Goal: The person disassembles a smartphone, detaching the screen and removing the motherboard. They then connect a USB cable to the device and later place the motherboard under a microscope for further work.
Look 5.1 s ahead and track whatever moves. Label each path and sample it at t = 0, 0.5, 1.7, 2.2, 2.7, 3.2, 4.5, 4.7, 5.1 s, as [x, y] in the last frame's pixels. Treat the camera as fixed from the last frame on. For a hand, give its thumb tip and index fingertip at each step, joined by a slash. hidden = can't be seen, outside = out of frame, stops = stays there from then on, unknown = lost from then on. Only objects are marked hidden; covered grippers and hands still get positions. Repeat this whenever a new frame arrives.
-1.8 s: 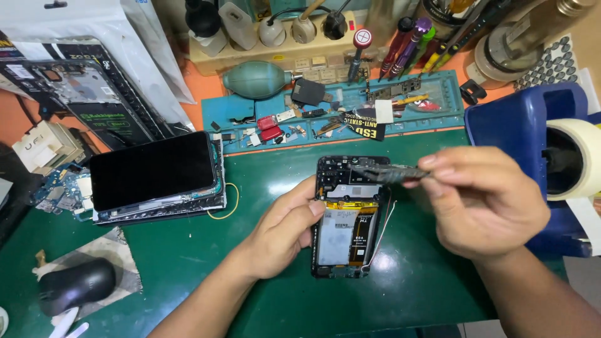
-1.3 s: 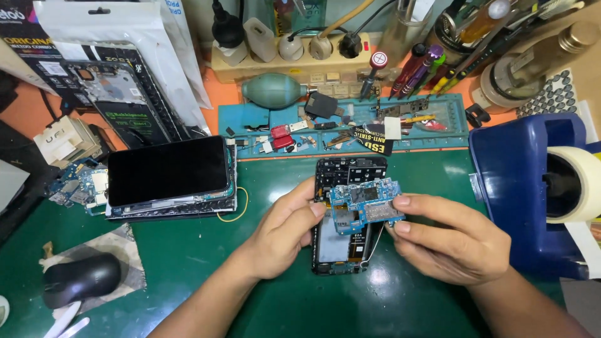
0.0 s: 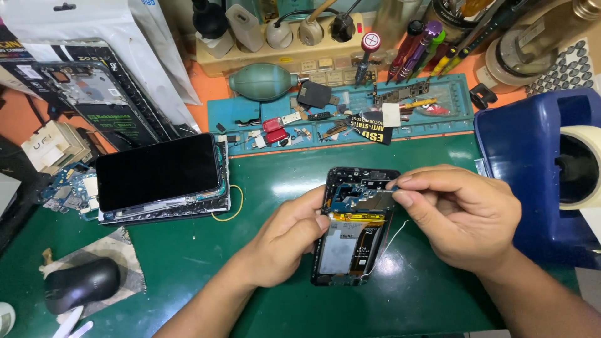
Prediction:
opened smartphone with exposed battery: [353, 228] [354, 229] [361, 232] [364, 233] [365, 233] [365, 235] [368, 237] [367, 237] [365, 229]
blue phone motherboard: [362, 198] [364, 194] [358, 203] [365, 209] [364, 211] [365, 214] [371, 219] [371, 218] [358, 191]
left hand: [326, 218]/[360, 203] [340, 205]/[365, 198] [343, 224]/[327, 247] [346, 229]/[343, 245] [348, 232]/[366, 220] [347, 235]/[361, 230] [352, 238]/[358, 243] [352, 237]/[358, 240] [343, 210]/[347, 231]
right hand: [398, 192]/[406, 185] [388, 195]/[402, 151] [377, 223]/[385, 205] [378, 227]/[390, 215] [379, 232]/[388, 213] [379, 234]/[389, 217] [377, 236]/[386, 221] [377, 234]/[385, 225] [377, 213]/[392, 207]

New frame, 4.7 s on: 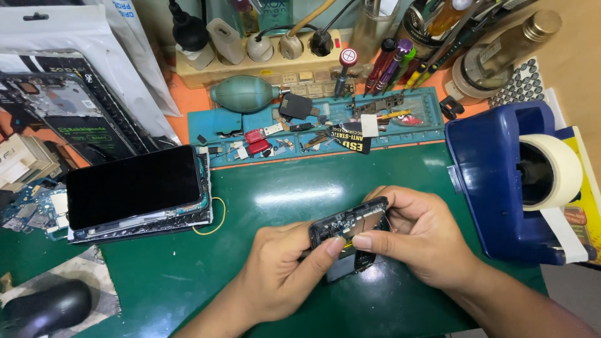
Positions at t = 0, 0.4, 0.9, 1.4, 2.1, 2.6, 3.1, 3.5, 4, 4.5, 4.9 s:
opened smartphone with exposed battery: [348, 243] [346, 236] [312, 215] [304, 201] [317, 200] [322, 199] [317, 201] [312, 196] [314, 195] [350, 255] [354, 260]
blue phone motherboard: [351, 224] [339, 199] [293, 165] [281, 158] [293, 178] [300, 180] [292, 172] [278, 170] [268, 179] hidden hidden
left hand: [334, 244]/[340, 247] [325, 218]/[329, 238] [281, 180]/[299, 179] [272, 179]/[287, 180] [294, 205]/[307, 223] [299, 211]/[314, 220] [289, 196]/[311, 190] [278, 196]/[281, 170] [279, 234]/[180, 171] [349, 289]/[362, 242] [351, 291]/[383, 246]
right hand: [358, 240]/[365, 231] [358, 219]/[371, 213] [379, 190]/[374, 162] [364, 232]/[369, 190] [304, 280]/[310, 206] [304, 273]/[310, 207] [312, 296]/[313, 214] [345, 232]/[363, 154] [370, 207]/[363, 143] [420, 279]/[415, 184] [538, 250]/[535, 247]

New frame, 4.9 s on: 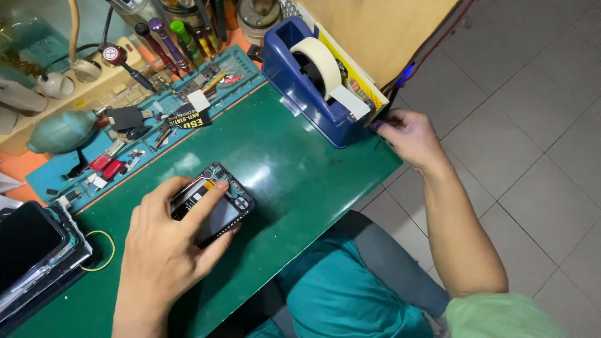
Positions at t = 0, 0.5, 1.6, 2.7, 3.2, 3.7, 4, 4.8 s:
opened smartphone with exposed battery: [208, 207] [220, 215] [221, 222] [219, 230] [217, 230] [212, 229] [211, 230] [166, 234]
braided USB cable with blue LED: [406, 73] [480, 81] [427, 97] [357, 126] [355, 128] [350, 129] [348, 130] [262, 164]
left hand: [228, 232]/[220, 183] [230, 240]/[232, 193] [234, 246]/[240, 202] [236, 251]/[249, 220] [237, 253]/[248, 219] [236, 253]/[245, 220] [235, 252]/[243, 219] [209, 243]/[189, 196]
right hand: [374, 126]/[374, 125] [449, 135]/[449, 157] [368, 190]/[445, 146] [284, 194]/[311, 140] [282, 196]/[309, 141] [279, 198]/[298, 151] [277, 199]/[292, 156] [200, 230]/[174, 218]

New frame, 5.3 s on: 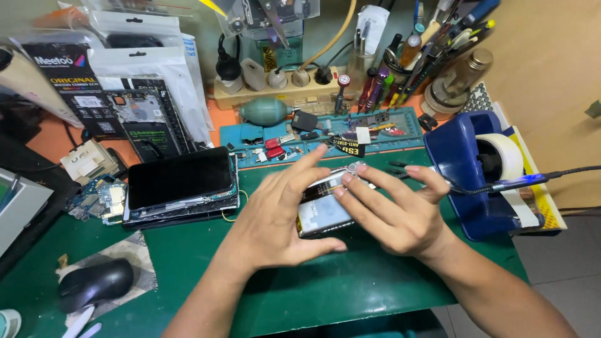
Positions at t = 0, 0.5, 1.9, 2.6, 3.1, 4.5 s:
opened smartphone with exposed battery: [317, 206] [344, 179] [337, 184] stops
braided USB cable with blue LED: [521, 181] [546, 182] [536, 193] stops
left hand: [344, 253]/[327, 173] [309, 197]/[323, 192] [313, 182]/[314, 172] stops
right hand: [353, 208]/[337, 193] [403, 175]/[379, 166] [368, 189]/[367, 150] stops

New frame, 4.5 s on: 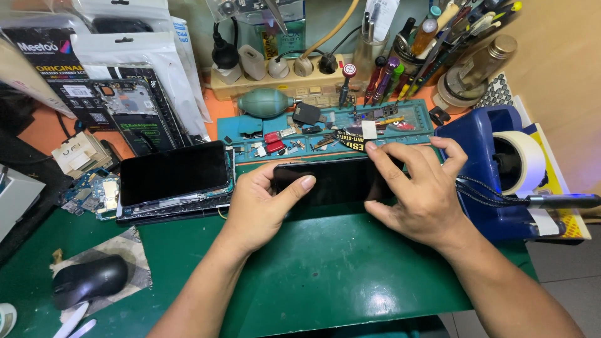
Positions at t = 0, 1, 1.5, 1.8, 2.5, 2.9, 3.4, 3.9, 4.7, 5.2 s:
opened smartphone with exposed battery: [333, 182] [345, 188] [346, 190] [345, 188] [334, 180] [334, 181] [334, 181] [334, 182] [348, 195] [349, 196]
braided USB cable with blue LED: [560, 201] [559, 195] [559, 194] [557, 193] [556, 201] [555, 201] [554, 202] [552, 201] [549, 194] [548, 195]
left hand: [311, 182]/[311, 175] [311, 199]/[323, 194] [289, 208]/[325, 201] [318, 198]/[319, 187] [312, 184]/[308, 179] [313, 185]/[309, 176] [312, 184]/[310, 175] [313, 186]/[311, 173] [295, 200]/[324, 206] [312, 207]/[322, 203]
right hand: [371, 189]/[371, 147] [386, 170]/[386, 161] [400, 170]/[383, 167] [384, 173]/[395, 157] [355, 194]/[376, 150] [355, 195]/[376, 153] [355, 196]/[377, 152] [356, 195]/[377, 154] [410, 179]/[386, 181] [409, 185]/[392, 185]

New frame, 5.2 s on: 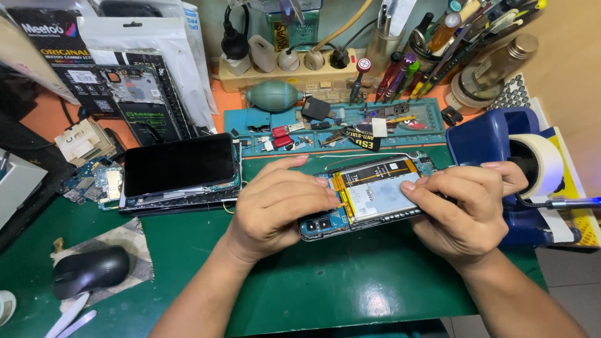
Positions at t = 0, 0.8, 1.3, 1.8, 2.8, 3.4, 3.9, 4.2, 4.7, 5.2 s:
opened smartphone with exposed battery: [362, 196] [363, 198] [362, 200] [358, 202] [357, 206] [345, 177] stops
braided USB cable with blue LED: [575, 203] [579, 205] [575, 204] [576, 206] [571, 209] stops
left hand: [325, 206]/[334, 202] [329, 212]/[337, 203] [327, 214]/[332, 197] [325, 199]/[324, 191] [320, 198]/[323, 199] [324, 183]/[313, 172] [326, 190]/[321, 166] [323, 183]/[322, 168] stops
right hand: [424, 187]/[407, 187] [415, 185]/[406, 187] [423, 188]/[413, 191] [418, 193]/[407, 194] [405, 192]/[410, 192] [353, 219]/[402, 149] [383, 183]/[393, 149] stops

